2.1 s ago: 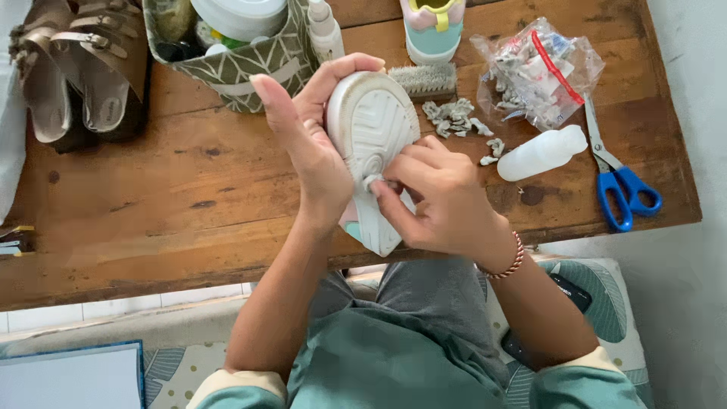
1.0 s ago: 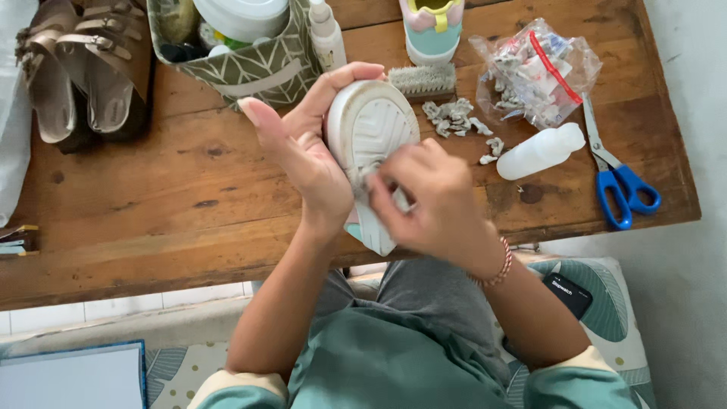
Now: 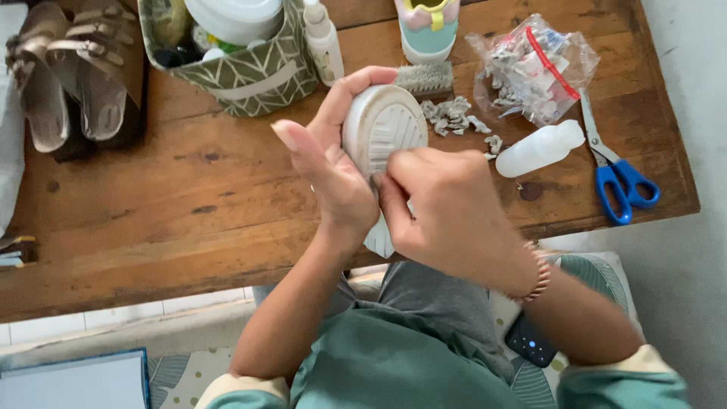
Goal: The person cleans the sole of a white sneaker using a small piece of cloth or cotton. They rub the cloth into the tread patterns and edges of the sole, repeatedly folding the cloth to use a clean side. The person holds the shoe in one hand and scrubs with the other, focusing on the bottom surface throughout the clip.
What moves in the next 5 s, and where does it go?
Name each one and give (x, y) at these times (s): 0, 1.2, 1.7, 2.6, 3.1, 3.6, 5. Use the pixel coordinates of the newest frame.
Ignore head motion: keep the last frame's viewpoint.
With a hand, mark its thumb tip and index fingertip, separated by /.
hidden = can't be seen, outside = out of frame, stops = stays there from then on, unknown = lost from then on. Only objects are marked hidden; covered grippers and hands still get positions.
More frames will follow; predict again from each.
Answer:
white-soled pastel sneaker: (381, 148) (385, 163) (392, 179) (387, 178) (407, 191) (409, 191) (402, 192)
small white cleaning cloth: (376, 181) (380, 187) (384, 207) (382, 202) (436, 201) (452, 186) (457, 175)
left hand: (275, 130)/(393, 82) (271, 138)/(393, 100) (290, 162)/(408, 116) (284, 144)/(401, 120) (415, 183)/(433, 135) (454, 202)/(446, 182) (433, 181)/(432, 181)
right hand: (386, 183)/(411, 198) (371, 200)/(393, 223) (387, 202)/(413, 238) (390, 224)/(407, 248) (462, 201)/(442, 216) (467, 210)/(470, 162) (493, 202)/(473, 172)

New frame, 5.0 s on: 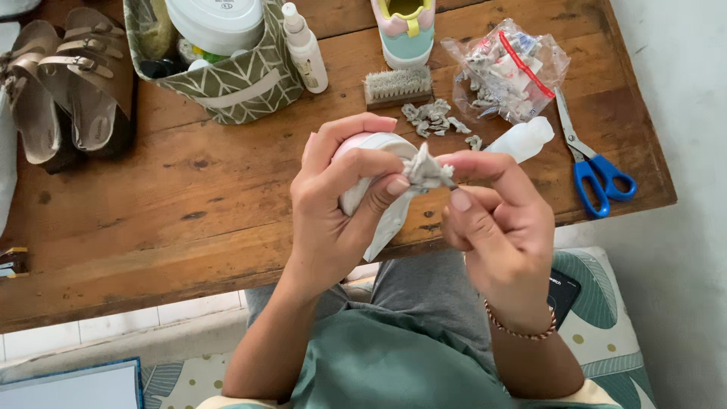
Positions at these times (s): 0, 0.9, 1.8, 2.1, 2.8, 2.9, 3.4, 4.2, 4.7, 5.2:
small white cleaning cloth: (425, 170) (412, 183) (416, 177) (415, 179) (419, 188) (419, 186) (423, 196) (420, 185) (426, 184) (440, 176)
thin metal pick: (451, 185) (445, 189) (432, 190) (430, 194) hidden hidden hidden (461, 198) (455, 192) (461, 190)
left hand: (401, 175)/(402, 177) (382, 181)/(418, 174) (410, 188)/(410, 174) (409, 190)/(406, 180) (419, 196)/(411, 192) (419, 196)/(411, 192) (402, 186)/(406, 187) (398, 178)/(405, 179) (423, 194)/(422, 183) (427, 190)/(422, 176)
right hand: (459, 195)/(442, 168) (450, 199)/(433, 180) (432, 203)/(435, 171) (432, 207)/(424, 165) (434, 202)/(434, 200) (433, 202)/(435, 197) (430, 210)/(421, 181) (467, 207)/(471, 149) (456, 200)/(445, 176) (461, 198)/(451, 173)

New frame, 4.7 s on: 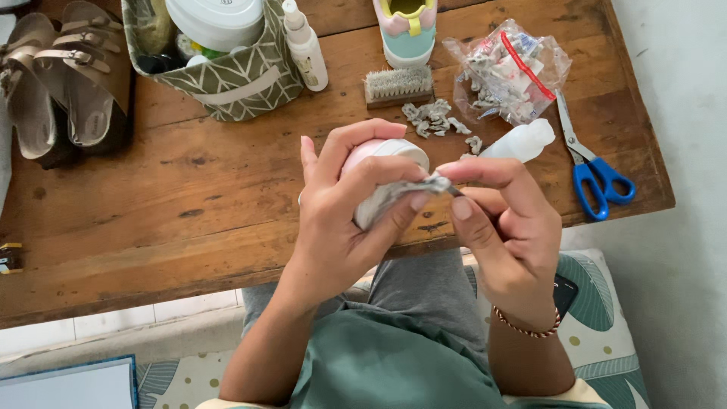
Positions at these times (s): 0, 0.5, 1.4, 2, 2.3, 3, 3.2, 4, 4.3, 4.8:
white-soled pastel sneaker: (381, 191) (381, 191) (381, 189) (381, 193) (376, 195) (367, 196) (360, 188) (370, 179) (364, 192) (364, 188)
small white cleaning cloth: (427, 185) (442, 177) (444, 187) (432, 183) (434, 177) (415, 168) (401, 185) (384, 207) (401, 178) (386, 166)
thin metal pick: (457, 193) (462, 191) hidden hidden hidden hidden (422, 199) (430, 196) stops
left hand: (425, 195)/(423, 184) (428, 191)/(423, 177) (422, 188)/(420, 181) (421, 196)/(427, 189) (418, 194)/(414, 193) (324, 184)/(395, 175) (265, 206)/(353, 126) (271, 198)/(377, 132) (256, 193)/(365, 132) (279, 201)/(376, 134)
right hand: (457, 201)/(447, 177) (462, 200)/(453, 174) (449, 209)/(447, 172) (449, 195)/(449, 179) (437, 204)/(443, 186) (399, 182)/(412, 163) (396, 191)/(410, 179) (368, 201)/(375, 196) (403, 185)/(414, 181) (385, 179)/(392, 174)

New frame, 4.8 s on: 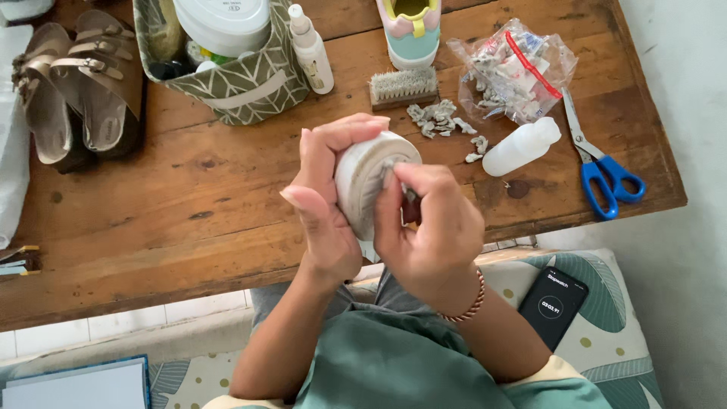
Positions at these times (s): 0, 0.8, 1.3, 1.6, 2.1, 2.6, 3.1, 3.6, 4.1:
white-soled pastel sneaker: (369, 187) (373, 198) (371, 201) (372, 200) (364, 202) (371, 196) (377, 192) (374, 194) (363, 182)
small white cleaning cloth: (391, 166) (398, 173) (399, 173) (393, 174) (388, 186) (412, 166) (415, 164) (389, 164) hidden
thin metal pick: (435, 194) (431, 192) (427, 194) (424, 195) (419, 203) (439, 183) hidden hidden hidden
left hand: (287, 200)/(380, 135) (293, 195)/(386, 143) (291, 203)/(380, 146) (290, 192)/(381, 141) (274, 183)/(366, 145) (289, 157)/(377, 137) (300, 154)/(383, 138) (313, 154)/(397, 141) (263, 194)/(390, 135)
right hand: (390, 179)/(397, 174) (403, 178)/(410, 175) (405, 185)/(412, 177) (399, 183)/(405, 178) (395, 198)/(402, 190) (421, 178)/(425, 170) (425, 175)/(425, 165) (401, 169)/(398, 166) (366, 190)/(382, 195)

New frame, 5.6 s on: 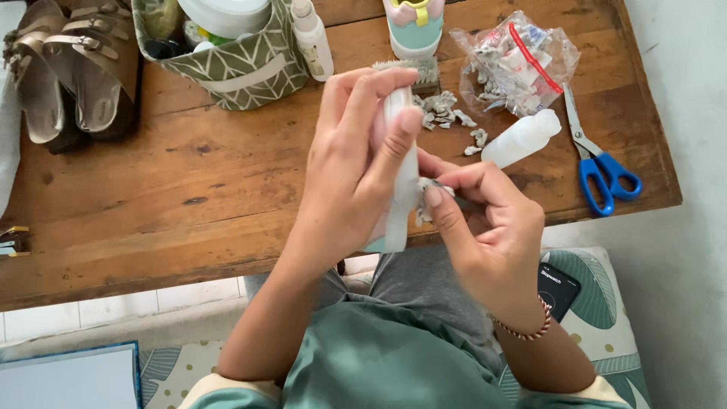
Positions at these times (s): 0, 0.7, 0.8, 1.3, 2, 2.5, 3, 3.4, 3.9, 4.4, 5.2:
white-soled pastel sneaker: (395, 170) (397, 190) (397, 194) (398, 198) (393, 206) (397, 212) (396, 208) (386, 205) (372, 209) (357, 152) (356, 164)
small white cleaning cloth: (425, 200) (452, 215) (456, 218) (463, 229) (463, 236) (462, 239) (463, 233) (444, 242) (445, 251) (396, 224) (428, 164)
thin metal pick: (457, 197) hidden hidden hidden hidden (497, 242) hidden hidden hidden hidden hidden
left hand: (410, 114)/(416, 78) (441, 155)/(401, 119) (446, 164)/(399, 127) (462, 183)/(398, 152) (456, 198)/(391, 164) (454, 204)/(390, 170) (453, 198)/(389, 168) (433, 188)/(391, 156) (406, 178)/(370, 140) (344, 80)/(368, 72) (321, 88)/(373, 105)
right hand: (430, 193)/(433, 194) (455, 200)/(460, 206) (459, 204)/(457, 208) (464, 213)/(466, 224) (463, 217)/(470, 235) (462, 226)/(455, 235) (460, 223)/(469, 240) (440, 234)/(450, 238) (444, 236)/(446, 246) (404, 221)/(403, 232) (440, 168)/(449, 150)

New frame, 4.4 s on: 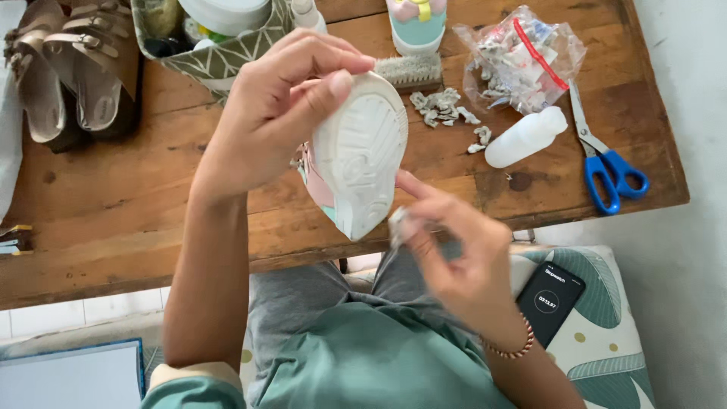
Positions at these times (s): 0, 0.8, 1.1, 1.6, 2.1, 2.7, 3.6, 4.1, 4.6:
white-soled pastel sneaker: (358, 153) (357, 166) (359, 164) (355, 162) (351, 166) (348, 150) (343, 162) (350, 165) (346, 171)
small white cleaning cloth: (398, 226) (430, 166) (407, 136) (383, 125) (376, 129) (336, 174) (361, 127) (442, 135) (397, 145)
left hand: (345, 80)/(369, 72) (322, 89)/(375, 106) (290, 69)/(384, 106) (273, 80)/(387, 104) (240, 101)/(398, 112) (228, 82)/(383, 100) (241, 91)/(378, 102) (352, 106)/(353, 98) (343, 129)/(350, 108)
right hand: (406, 224)/(404, 234) (442, 169)/(452, 151) (421, 140)/(419, 129) (399, 129)/(399, 122) (388, 147)/(385, 128) (359, 176)/(344, 173) (381, 139)/(372, 126) (460, 134)/(453, 119) (402, 150)/(405, 145)

